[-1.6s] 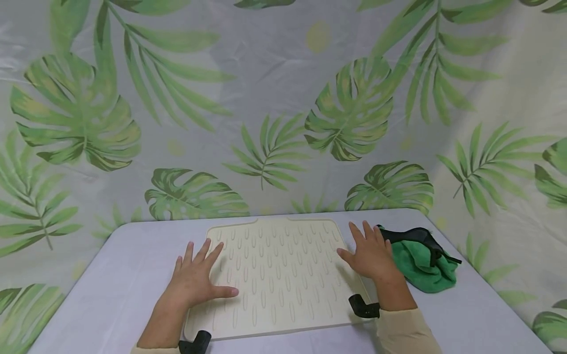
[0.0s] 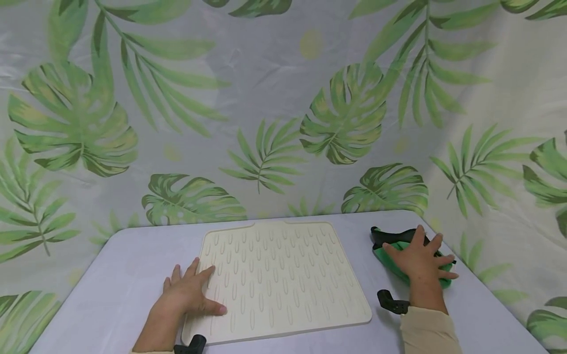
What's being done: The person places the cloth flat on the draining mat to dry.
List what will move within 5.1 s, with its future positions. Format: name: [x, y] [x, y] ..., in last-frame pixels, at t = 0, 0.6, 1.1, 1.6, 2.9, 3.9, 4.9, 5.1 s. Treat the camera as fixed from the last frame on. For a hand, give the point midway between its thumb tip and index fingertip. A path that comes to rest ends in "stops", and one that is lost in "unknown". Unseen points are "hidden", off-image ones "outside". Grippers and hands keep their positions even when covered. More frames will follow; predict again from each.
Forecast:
green and dark gray cloth: [412, 256] [410, 256] [402, 252] [398, 250] [396, 223] [378, 217] [369, 217] [367, 216]
right hand: [405, 234] [408, 243] [407, 245] [407, 245] [405, 222] [387, 215] [379, 214] [377, 214]

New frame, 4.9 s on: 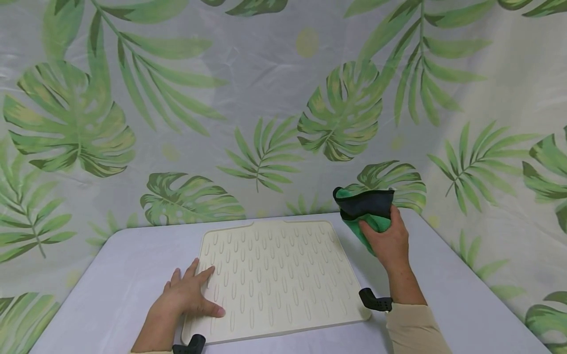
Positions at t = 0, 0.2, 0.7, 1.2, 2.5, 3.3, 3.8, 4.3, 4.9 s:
green and dark gray cloth: [366, 213] [363, 212] [349, 211] [343, 210] [328, 215] [314, 218] [306, 223] [301, 227] [290, 235]
right hand: [376, 211] [374, 211] [361, 209] [354, 208] [341, 212] [328, 217] [320, 221] [315, 225] [303, 233]

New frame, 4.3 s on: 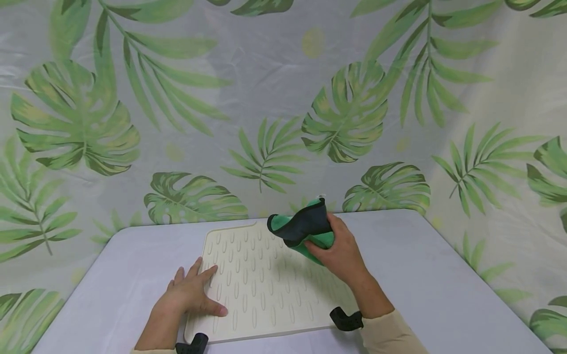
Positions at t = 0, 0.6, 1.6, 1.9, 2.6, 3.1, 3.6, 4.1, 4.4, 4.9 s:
green and dark gray cloth: [304, 229] [292, 237] [280, 246] [278, 248] [273, 255] [270, 265] [270, 268] [270, 268] [272, 268] [278, 268]
right hand: [317, 227] [305, 235] [293, 244] [292, 246] [288, 251] [283, 257] [282, 264] [282, 263] [286, 260] [306, 245]

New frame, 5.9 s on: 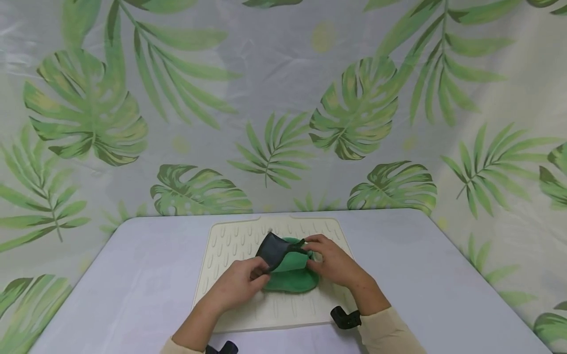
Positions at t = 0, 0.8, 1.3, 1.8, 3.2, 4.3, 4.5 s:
green and dark gray cloth: [286, 264] [282, 265] [279, 263] [282, 262] [274, 264] stops
left hand: [275, 275] [262, 268] [248, 261] [249, 268] [225, 263] stops
right hand: [308, 257] [309, 252] [326, 248] [333, 248] [338, 250] [339, 257] [338, 250]

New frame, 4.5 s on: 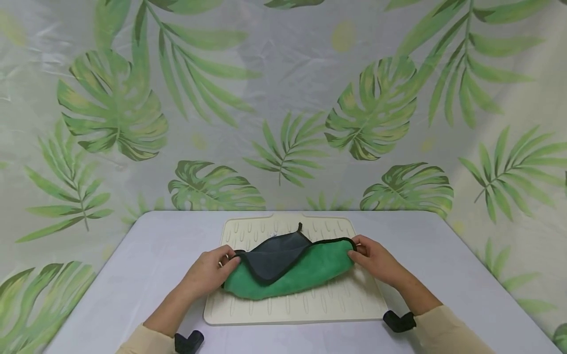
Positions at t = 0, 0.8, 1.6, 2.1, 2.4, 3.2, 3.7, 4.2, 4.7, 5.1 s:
green and dark gray cloth: [287, 264] [284, 266] [280, 257] [282, 258] [283, 256] [278, 265] [278, 241] [277, 248] [278, 247] [282, 257]
left hand: [242, 260] [248, 261] [237, 251] [233, 282] [232, 263] [244, 244] [235, 220] [242, 249] [240, 255] [238, 262]
right hand: [350, 250] [343, 252] [336, 246] [342, 264] [348, 251] [338, 244] [335, 218] [335, 243] stops

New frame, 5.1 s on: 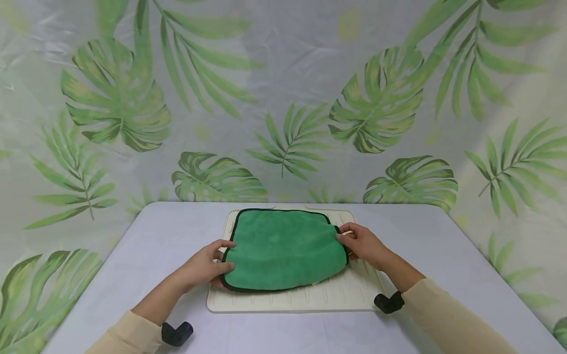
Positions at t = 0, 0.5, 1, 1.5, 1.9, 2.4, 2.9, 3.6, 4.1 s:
left hand: [240, 253] [243, 255] [242, 261] [248, 225] [251, 215] [248, 238] [243, 259] [244, 254] [256, 231]
right hand: [338, 236] [344, 253] [349, 262] [336, 225] [333, 214] [338, 233] [346, 259] [342, 265] [331, 238]

